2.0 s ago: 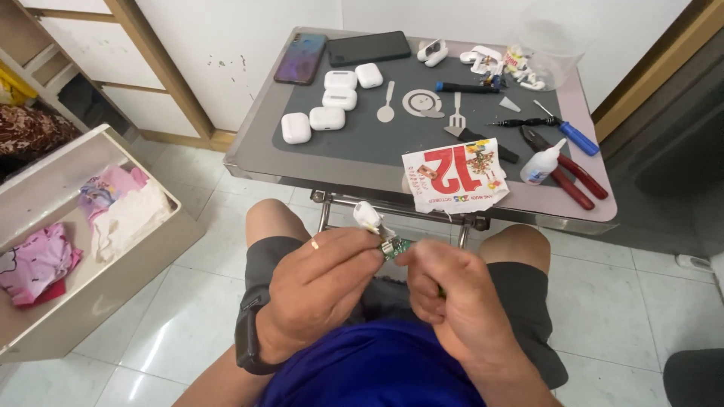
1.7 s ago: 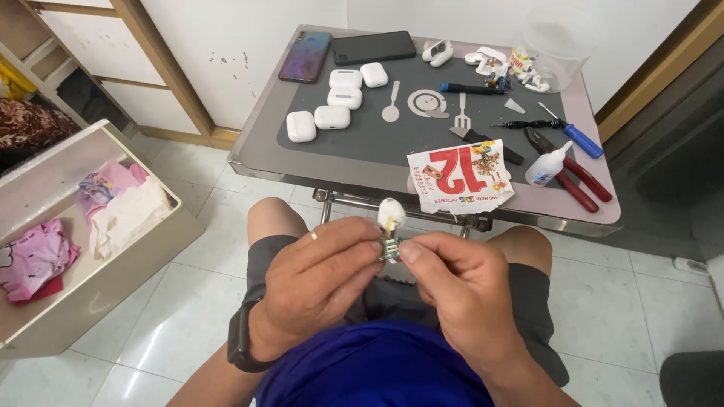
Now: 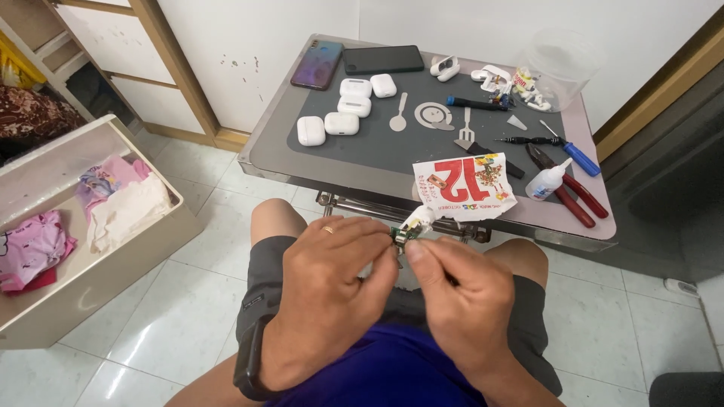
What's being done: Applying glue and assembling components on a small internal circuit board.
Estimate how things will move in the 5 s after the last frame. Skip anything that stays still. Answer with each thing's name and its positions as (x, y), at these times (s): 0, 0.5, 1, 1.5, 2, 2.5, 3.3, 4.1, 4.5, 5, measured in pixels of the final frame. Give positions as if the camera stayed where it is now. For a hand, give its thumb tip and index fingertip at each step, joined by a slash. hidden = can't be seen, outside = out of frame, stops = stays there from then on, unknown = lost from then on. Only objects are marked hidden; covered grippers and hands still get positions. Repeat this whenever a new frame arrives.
small green circuit board: hidden hidden hidden hidden hidden (414, 221) (417, 232) (419, 247) (421, 238) (418, 237)
left hand: (386, 240)/(389, 251) (392, 242)/(393, 241) (390, 235)/(392, 242) (394, 239)/(393, 238) (389, 236)/(394, 236) (380, 235)/(382, 220) (391, 248)/(398, 242) (387, 250)/(400, 236) (396, 249)/(393, 225) (394, 243)/(395, 244)
right hand: (413, 246)/(410, 264) (413, 243)/(411, 262) (417, 240)/(411, 250) (416, 242)/(413, 255) (422, 235)/(415, 248) (429, 226)/(442, 275) (435, 240)/(443, 287) (423, 259)/(423, 244) (428, 251)/(429, 273) (429, 245)/(424, 268)

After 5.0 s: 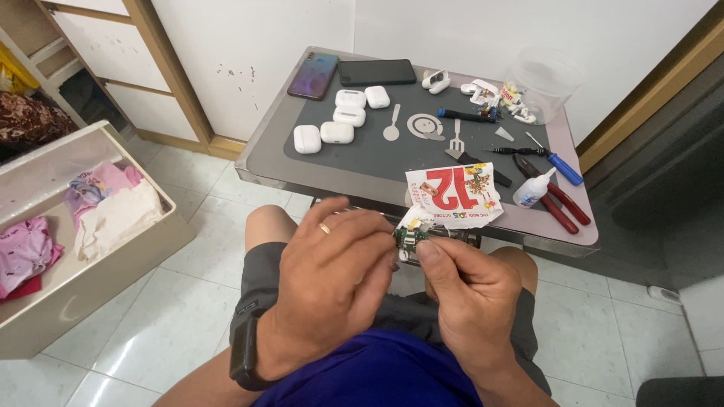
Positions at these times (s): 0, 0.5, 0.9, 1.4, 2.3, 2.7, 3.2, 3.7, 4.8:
earbud case inner assembly with circuit board and battery: (411, 232) (406, 225) (407, 230) (386, 242) (385, 265) (429, 246) (440, 226) (439, 229) (448, 233)
small green circuit board: (413, 239) hidden hidden hidden hidden (516, 318) (468, 245) (475, 242) (466, 263)
left hand: (391, 243)/(391, 244) (391, 250)/(398, 234) (394, 252)/(397, 237) (367, 243)/(376, 231) (365, 270)/(370, 253) (409, 251)/(417, 238) (422, 232)/(430, 215) (422, 235)/(433, 216) (432, 273)/(436, 256)
right hand: (424, 246)/(419, 269) (422, 238)/(439, 284) (429, 231)/(415, 261) (467, 360)/(448, 339) (464, 372)/(461, 372) (513, 321)/(509, 318) (479, 245)/(467, 242) (480, 250)/(494, 238) (473, 271)/(466, 257)

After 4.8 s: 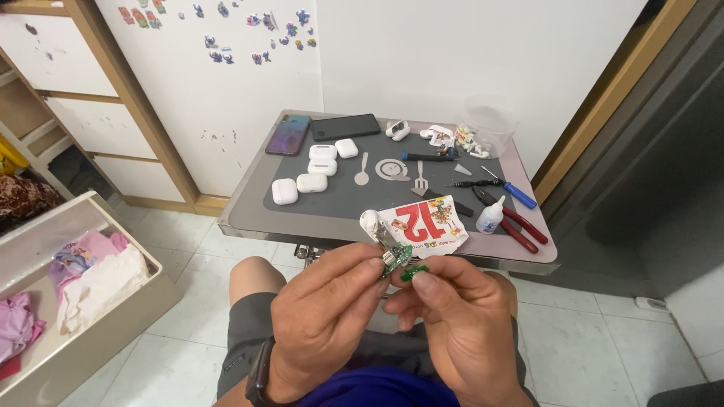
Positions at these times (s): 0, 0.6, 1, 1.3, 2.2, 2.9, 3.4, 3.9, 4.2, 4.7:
earbud case inner assembly with circuit board and battery: (386, 243) (380, 238) (374, 230) (373, 228) (374, 225) (371, 227) (378, 226) (376, 227) (377, 230) (377, 246)
small green circuit board: (414, 272) (387, 249) (380, 240) (379, 239) (381, 240) (379, 240) (385, 245) (388, 247) (387, 253) (391, 269)
left hand: (377, 280)/(377, 264) (367, 248)/(368, 234) (363, 242)/(368, 227) (364, 242)/(368, 227) (365, 245)/(369, 230) (363, 247)/(366, 229) (367, 251)/(373, 237) (370, 254)/(376, 243) (379, 263)/(376, 259) (384, 282)/(380, 277)
right hand: (421, 278)/(414, 268) (400, 247)/(391, 256) (393, 238)/(387, 252) (393, 235)/(389, 256) (393, 237)/(388, 249) (393, 235)/(386, 248) (398, 239)/(392, 251) (402, 240)/(394, 251) (402, 249)/(392, 249) (404, 260)/(396, 275)

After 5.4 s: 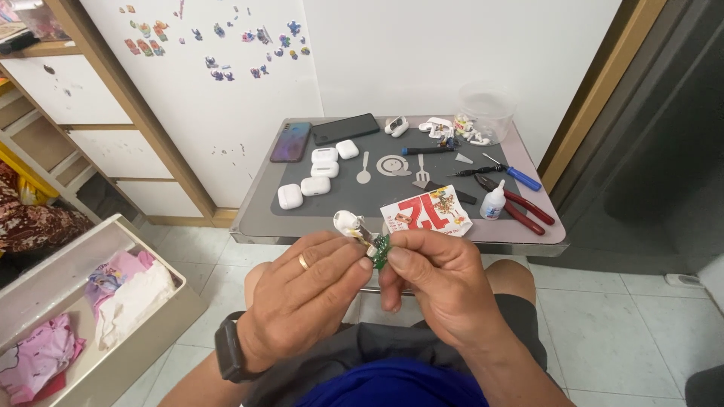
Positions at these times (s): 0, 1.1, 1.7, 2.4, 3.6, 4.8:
earbud case inner assembly with circuit board and battery: (360, 234) (371, 229) (372, 232) (375, 244) (367, 268) (383, 289)
small green circuit board: (380, 258) (384, 250) (382, 253) (373, 252) (365, 245) (375, 267)
left hand: (358, 275)/(362, 267) (366, 251)/(370, 247) (371, 257)/(369, 251) (377, 261)/(365, 251) (348, 248)/(364, 241) (362, 263)/(374, 277)
right hand: (394, 256)/(380, 245) (396, 244)/(392, 251) (393, 245)/(394, 262) (387, 246)/(386, 262) (398, 235)/(395, 235) (386, 261)/(384, 274)

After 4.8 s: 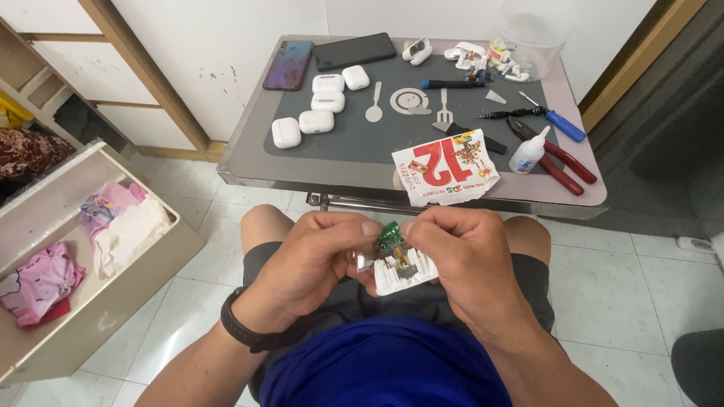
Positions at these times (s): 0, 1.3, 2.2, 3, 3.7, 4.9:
earbud case inner assembly with circuit board and battery: (399, 261) (386, 149) (384, 155) (397, 133) (396, 131) (390, 143)
small green circuit board: (390, 234) (383, 135) (384, 142) (398, 140) (396, 138) (392, 145)
left hand: (375, 228)/(388, 244) (375, 125)/(387, 132) (379, 136)/(382, 151) (401, 139)/(386, 119) (398, 143)/(385, 120) (394, 146)/(384, 134)
right hand: (405, 228)/(402, 244) (398, 128)/(403, 150) (391, 134)/(407, 158) (409, 146)/(403, 137) (402, 138)/(400, 131) (398, 152)/(398, 139)

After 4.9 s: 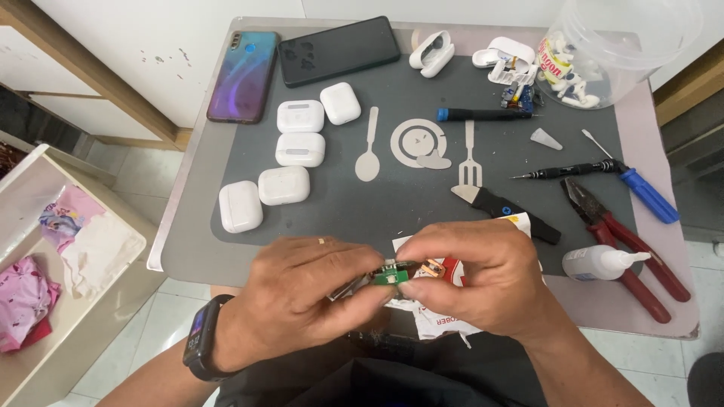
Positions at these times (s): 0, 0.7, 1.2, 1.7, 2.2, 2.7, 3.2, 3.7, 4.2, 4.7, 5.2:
earbud case inner assembly with circuit board and battery: (387, 271) (387, 274) (392, 282) (376, 282) (377, 270) (397, 266) (356, 246) (381, 264) (396, 259) (409, 264) (410, 265)
small green circuit board: (390, 277) (390, 283) (390, 290) (388, 286) (385, 275) (388, 273) (342, 230) (374, 262) (396, 269) (410, 272) (413, 271)
white super glue bottle: (597, 262) (597, 262) (597, 262) (597, 262) (597, 262) (597, 262) (597, 262) (622, 268) (512, 285) (485, 272) (482, 269)
left hand: (393, 283)/(378, 262) (386, 294)/(399, 279) (387, 297)/(397, 275) (380, 291)/(392, 274) (379, 283)/(393, 271) (383, 279)/(386, 260) (333, 252)/(341, 223) (369, 273)/(368, 256) (396, 275)/(390, 262) (411, 281)/(405, 262) (414, 281)/(409, 262)
right hand: (399, 282)/(400, 260) (396, 289)/(402, 268) (398, 302)/(401, 272) (404, 278)/(401, 268) (404, 273)/(398, 249) (458, 290)/(465, 256) (581, 291)/(645, 267) (594, 273)/(637, 252) (514, 312)/(529, 259) (472, 288)/(490, 251) (465, 281)/(485, 249)

